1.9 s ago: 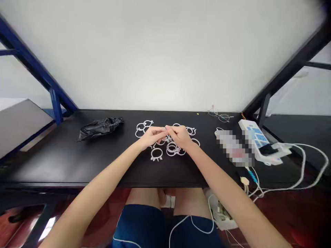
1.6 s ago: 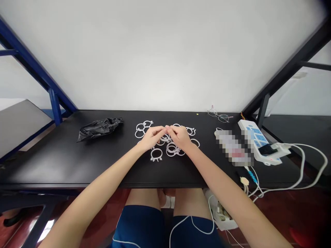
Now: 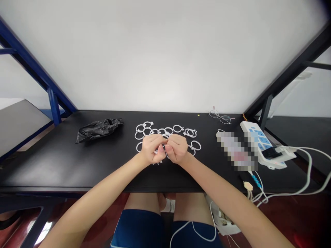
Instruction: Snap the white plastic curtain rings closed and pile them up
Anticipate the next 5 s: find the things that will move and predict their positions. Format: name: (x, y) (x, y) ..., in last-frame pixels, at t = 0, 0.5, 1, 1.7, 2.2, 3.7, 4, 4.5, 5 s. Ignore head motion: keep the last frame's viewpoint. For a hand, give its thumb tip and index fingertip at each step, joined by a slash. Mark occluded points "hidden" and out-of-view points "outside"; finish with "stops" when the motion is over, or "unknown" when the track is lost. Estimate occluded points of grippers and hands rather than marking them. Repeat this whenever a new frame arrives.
white plastic curtain ring: (166, 144) (165, 143) (144, 121) hidden hidden (130, 128) stops
white plastic curtain ring: (140, 128) (140, 128) (140, 128) (140, 128) hidden (153, 128) (163, 131) stops
left hand: (164, 145)/(167, 147) (163, 143)/(166, 146) (140, 118)/(143, 121) (137, 123)/(130, 123) (141, 130)/(142, 127) (159, 127)/(158, 126) (164, 131)/(166, 131) (163, 130)/(164, 129) (168, 139)/(168, 128)
right hand: (168, 146)/(168, 153) (168, 144)/(168, 151) (173, 125)/(182, 135) (176, 123)/(185, 132) (176, 123)/(185, 133) (175, 123)/(183, 132) (168, 126)/(169, 128) (166, 132)/(167, 131) (167, 129)/(168, 129)

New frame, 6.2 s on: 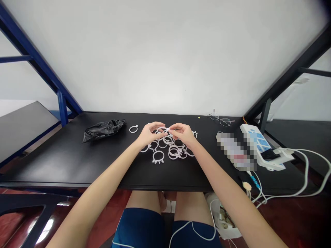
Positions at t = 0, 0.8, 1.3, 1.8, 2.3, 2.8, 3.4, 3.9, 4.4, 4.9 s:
white plastic curtain ring: (163, 130) (161, 127) (161, 127) (162, 127) (161, 128) hidden hidden hidden (135, 135) (135, 135)
white plastic curtain ring: hidden hidden hidden hidden hidden hidden hidden (146, 139) (159, 136) (157, 134)
left hand: (167, 135)/(165, 127) (164, 128)/(165, 124) (164, 127)/(165, 124) (164, 127)/(165, 123) (163, 129)/(160, 131) (144, 133)/(141, 131) (144, 139)/(148, 133) (146, 146)/(149, 142) (165, 136)/(161, 134) (162, 134)/(160, 132)
right hand: (168, 131)/(170, 130) (167, 132)/(167, 130) (166, 132)/(167, 131) (167, 131)/(168, 130) (171, 125)/(170, 126) (175, 122)/(174, 126) stops

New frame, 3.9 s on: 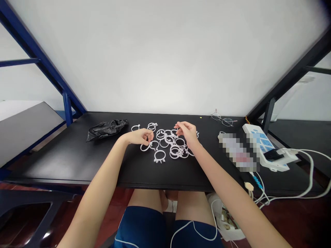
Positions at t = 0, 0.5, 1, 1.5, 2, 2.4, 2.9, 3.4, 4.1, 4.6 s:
white plastic curtain ring: (148, 138) (160, 136) (158, 134) (160, 133) (165, 131) (167, 130) (166, 132) stops
left hand: (148, 146)/(150, 141) (167, 136)/(163, 134) (164, 133)/(162, 132) (161, 136)/(162, 132) (165, 134)/(164, 129) (166, 133)/(163, 129) (167, 132)/(163, 129) (166, 132)/(164, 131) (167, 133)/(165, 131) (167, 133)/(167, 131)

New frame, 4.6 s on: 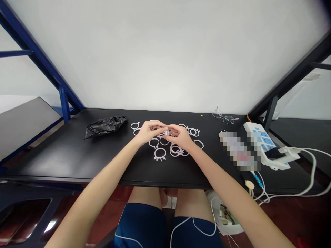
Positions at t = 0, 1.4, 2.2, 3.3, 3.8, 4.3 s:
left hand: (168, 130)/(168, 128) (168, 129)/(167, 128) (167, 129)/(168, 128) (167, 129)/(167, 129) (164, 127)/(163, 126) (140, 123)/(138, 123)
right hand: (163, 137)/(163, 129) (163, 138)/(163, 130) (163, 138)/(163, 131) (162, 138)/(163, 130) (163, 136)/(164, 126) (168, 128)/(169, 124)

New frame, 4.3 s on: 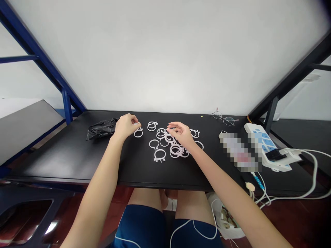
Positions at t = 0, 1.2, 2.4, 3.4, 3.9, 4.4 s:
white plastic curtain ring: (152, 124) (152, 124) hidden (162, 129) stops
left hand: (141, 124)/(138, 124) (142, 126)/(141, 127) (157, 133)/(157, 131) (162, 136)/(165, 131) (161, 135)/(168, 131) (167, 133)/(167, 126)

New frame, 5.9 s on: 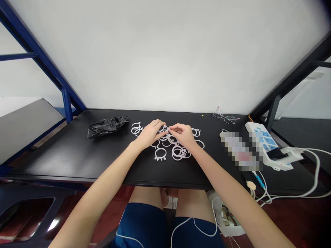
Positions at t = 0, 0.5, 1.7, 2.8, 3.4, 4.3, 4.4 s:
white plastic curtain ring: (164, 129) (164, 129) (160, 126) (140, 126) (133, 132) stops
white plastic curtain ring: hidden hidden hidden (160, 128) (159, 129) (168, 127) (168, 128)
left hand: (168, 132)/(168, 126) (167, 132)/(167, 126) (163, 129)/(162, 123) (144, 126)/(145, 121) (158, 132)/(159, 133) (167, 131)/(165, 132) (167, 131)/(165, 132)
right hand: (168, 130)/(168, 130) (168, 130)/(168, 130) (169, 129)/(169, 128) (171, 128)/(171, 129) (171, 128)/(171, 128) (172, 124)/(170, 127) (171, 124)/(171, 127)

